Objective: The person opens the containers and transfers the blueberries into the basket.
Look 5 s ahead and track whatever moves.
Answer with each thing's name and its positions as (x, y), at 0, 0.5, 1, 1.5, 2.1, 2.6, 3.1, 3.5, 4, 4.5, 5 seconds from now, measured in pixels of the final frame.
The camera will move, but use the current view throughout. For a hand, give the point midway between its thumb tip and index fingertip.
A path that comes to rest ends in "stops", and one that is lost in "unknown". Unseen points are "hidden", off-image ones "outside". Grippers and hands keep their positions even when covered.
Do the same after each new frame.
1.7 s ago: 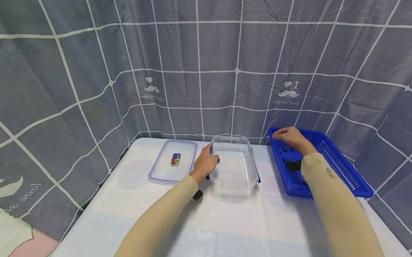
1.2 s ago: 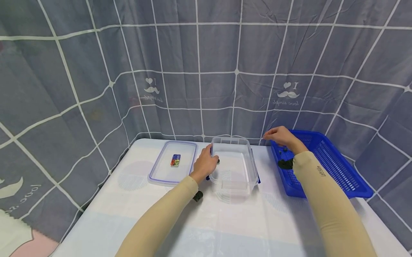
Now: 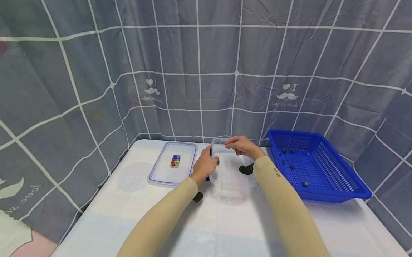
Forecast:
small dark blueberry: (218, 163) (218, 163) (218, 163) (218, 163) hidden hidden (218, 155) (222, 148) (234, 140) (252, 134) (269, 137)
right hand: (223, 146) (218, 152) (217, 158) (217, 161) (216, 162) (216, 162) (217, 156) (222, 149) (234, 140) (251, 135) (269, 137)

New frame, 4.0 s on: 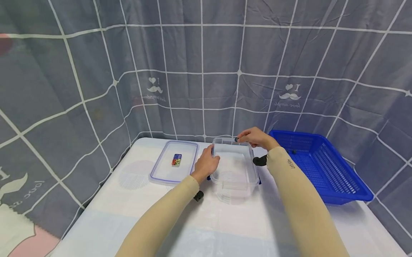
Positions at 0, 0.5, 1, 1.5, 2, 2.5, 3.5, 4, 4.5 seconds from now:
small dark blueberry: (236, 139) (254, 134) (271, 137) (283, 144) (287, 152) stops
right hand: (236, 140) (253, 135) (271, 137) (284, 146) (288, 154) (279, 145) (243, 138) (226, 142) (220, 149)

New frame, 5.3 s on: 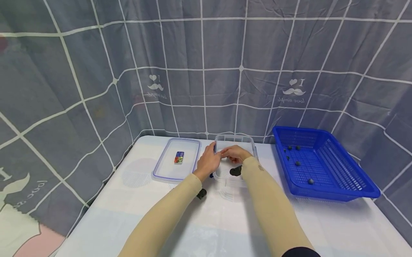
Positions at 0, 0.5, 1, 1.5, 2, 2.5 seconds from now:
small dark blueberry: hidden hidden hidden (230, 142) (249, 136) (271, 135)
right hand: (218, 155) (218, 157) (220, 153) (228, 142) (248, 135) (270, 136)

